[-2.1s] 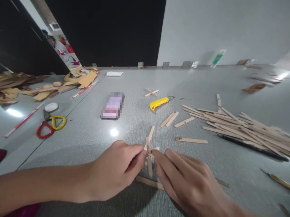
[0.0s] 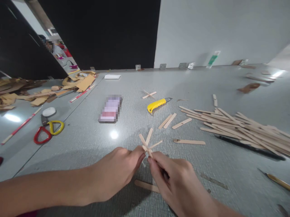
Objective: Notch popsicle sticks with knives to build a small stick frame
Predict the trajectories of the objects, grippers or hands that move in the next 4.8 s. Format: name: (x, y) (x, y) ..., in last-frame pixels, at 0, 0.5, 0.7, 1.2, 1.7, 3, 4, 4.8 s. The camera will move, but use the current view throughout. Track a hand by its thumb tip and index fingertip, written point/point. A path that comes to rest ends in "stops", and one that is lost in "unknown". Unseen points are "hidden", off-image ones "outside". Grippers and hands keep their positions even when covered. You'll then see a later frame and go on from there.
three-stick star assembly: (148, 149) (148, 150) (148, 150) (147, 145) (150, 147) (152, 150) (150, 148) (156, 156)
left hand: (146, 154)/(153, 155) (144, 155)/(152, 159) (147, 153)/(153, 157) (156, 142)/(153, 158) (159, 141)/(156, 158) (160, 144)/(159, 161) (161, 142)/(155, 159) (157, 152)/(155, 165)
right hand: (162, 154)/(167, 170) (164, 158)/(163, 169) (165, 155)/(163, 165) (163, 155)/(170, 153) (171, 151)/(169, 163) (169, 158)/(163, 163) (167, 148)/(161, 157) (169, 160)/(163, 165)

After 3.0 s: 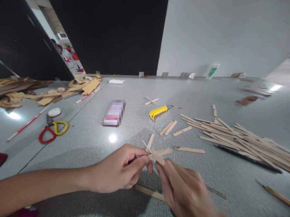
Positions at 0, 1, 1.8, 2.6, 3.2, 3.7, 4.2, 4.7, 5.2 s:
three-stick star assembly: (153, 155) (152, 153) (158, 161) (161, 172) (157, 182) (155, 174) (155, 170) (153, 163) (153, 162)
left hand: (162, 149)/(160, 166) (163, 147)/(157, 164) (159, 156)/(156, 169) (163, 165)/(165, 178) (159, 172)/(161, 177) (153, 161)/(158, 167) (160, 160)/(164, 172) (160, 157)/(158, 167) (161, 154)/(157, 167)
right hand: (170, 163)/(164, 168) (168, 153)/(162, 162) (170, 166)/(164, 170) (166, 164)/(170, 178) (169, 175)/(168, 184) (166, 164)/(165, 177) (168, 161)/(167, 173) (162, 155)/(164, 172) (170, 158)/(171, 150)

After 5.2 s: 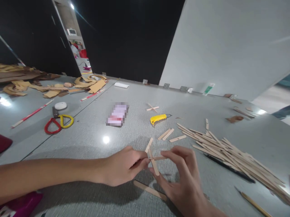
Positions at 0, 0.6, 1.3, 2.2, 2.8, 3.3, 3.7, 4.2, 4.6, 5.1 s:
three-stick star assembly: (153, 160) (154, 157) (152, 168) (152, 164) (147, 150) (145, 150) (144, 146) (145, 148) (144, 148) (150, 148)
notched popsicle stick: (153, 108) (153, 108) (153, 108) (153, 108) (153, 108) (153, 108) (153, 108) (153, 108) (151, 107) (162, 141)
slotted popsicle stick: (153, 108) (153, 108) (153, 108) (153, 108) (153, 108) (153, 108) (153, 108) (153, 108) (151, 109) (166, 144)
plain popsicle stick: (164, 134) (164, 134) (164, 134) (164, 134) (164, 134) (167, 139) (175, 147) (176, 144) stops
plain popsicle stick: (168, 134) (168, 134) (168, 134) (168, 134) (168, 134) (172, 141) (184, 151) stops
slotted popsicle stick: (178, 139) (178, 139) (178, 139) (178, 139) (178, 139) (179, 142) (186, 148) (199, 159) stops
left hand: (160, 154)/(155, 165) (150, 151)/(164, 144) (157, 160)/(157, 164) (155, 160)/(152, 166) (152, 149)/(151, 154) (154, 146)/(155, 149) (154, 138)/(154, 141) (157, 140)/(156, 144) (153, 140)/(151, 146) (156, 139)/(153, 146)
right hand: (168, 158)/(169, 151) (174, 158)/(169, 158) (165, 160)/(162, 169) (166, 161)/(161, 166) (188, 135)/(181, 132) (186, 135)/(182, 137) (191, 142)/(196, 146) (186, 130)/(188, 130) (162, 103)/(165, 99) (176, 141)/(174, 143)

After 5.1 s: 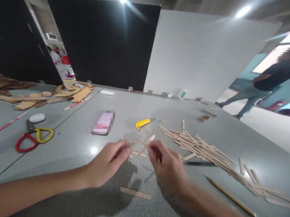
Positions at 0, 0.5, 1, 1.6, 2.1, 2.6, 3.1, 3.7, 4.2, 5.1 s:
notched popsicle stick: (143, 143) (135, 163) (135, 161) (136, 164) (135, 171) (122, 140) (127, 153) (130, 174) (132, 180) (132, 180)
slotted popsicle stick: (146, 145) (140, 168) (139, 165) (140, 162) (129, 180) (142, 157) (142, 163) (144, 171) (147, 170) (147, 170)
notched popsicle stick: (183, 125) (183, 125) (183, 125) (183, 125) (183, 125) (183, 125) (183, 125) (183, 125) (183, 124) (137, 170)
left hand: (141, 143)/(139, 150) (153, 168)/(148, 182) (151, 165)/(148, 179) (152, 162)/(147, 176) (149, 156)/(146, 167) (135, 130)/(136, 136) (141, 142)/(139, 143) (141, 154)/(144, 154) (139, 153)/(145, 149) (151, 166)/(147, 172)
right hand: (159, 142)/(158, 144) (155, 167)/(151, 170) (153, 168)/(151, 170) (155, 170)/(150, 174) (155, 181)/(146, 185) (157, 156)/(156, 158) (155, 168)/(153, 171) (150, 176)/(146, 175) (189, 118)/(192, 115) (154, 164)/(154, 167)

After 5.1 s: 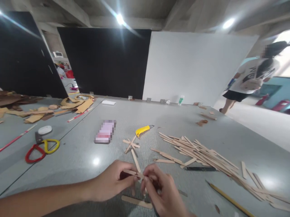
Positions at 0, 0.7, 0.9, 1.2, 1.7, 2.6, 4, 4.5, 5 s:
notched popsicle stick: (133, 190) (133, 190) (133, 190) (133, 190) (133, 190) (133, 190) (133, 190) (136, 197) (127, 176)
slotted popsicle stick: (146, 174) (146, 174) (146, 174) (146, 174) (146, 174) (146, 174) (146, 174) (147, 178) (150, 185)
notched popsicle stick: (137, 174) (139, 173) (139, 174) (139, 174) (137, 179) (118, 188) (131, 194) (128, 194) (124, 181)
plain popsicle stick: (137, 202) (137, 202) (137, 202) (137, 202) (137, 202) (137, 202) hidden hidden (177, 187)
black pen: (200, 169) (200, 169) (200, 169) (200, 169) (200, 169) (200, 169) hidden (153, 200) outside
left hand: (151, 171)/(148, 178) (148, 168)/(145, 178) (147, 169)/(145, 178) (147, 170)/(149, 176) (148, 172)/(146, 180) (128, 172)/(126, 177) (146, 172)/(150, 175) (145, 176)/(148, 182) (137, 152)/(147, 154)
right hand: (154, 169)/(154, 173) (153, 169)/(151, 174) (153, 170)/(150, 175) (153, 172)/(149, 176) (150, 177)/(148, 183) (194, 177)/(184, 173) unknown

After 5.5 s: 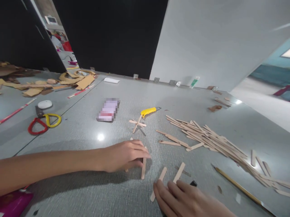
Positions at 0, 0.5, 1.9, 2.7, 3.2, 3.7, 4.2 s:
slotted popsicle stick: (159, 183) (156, 180) (141, 171) (142, 167) (140, 169) (138, 172) (141, 171)
plain popsicle stick: (144, 165) (143, 167) (146, 175) (146, 176) (145, 177) (144, 180) (147, 181)
plain popsicle stick: (179, 173) (177, 174) (174, 162) stops
black pen: (193, 184) (196, 183) (171, 202) (173, 200) (180, 190) (208, 148) (185, 172)
left hand: (156, 160)/(163, 153) (151, 138)/(159, 136) (153, 161)/(156, 161) (153, 161)/(160, 146) (153, 161)/(158, 159) (153, 164)/(156, 170) (152, 166)/(155, 171)
right hand: (177, 196)/(166, 183) (179, 199)/(165, 182) (176, 179)/(156, 170) (174, 181)/(156, 173) (183, 171)/(169, 159) (213, 144)/(189, 133) (168, 162)/(166, 171)

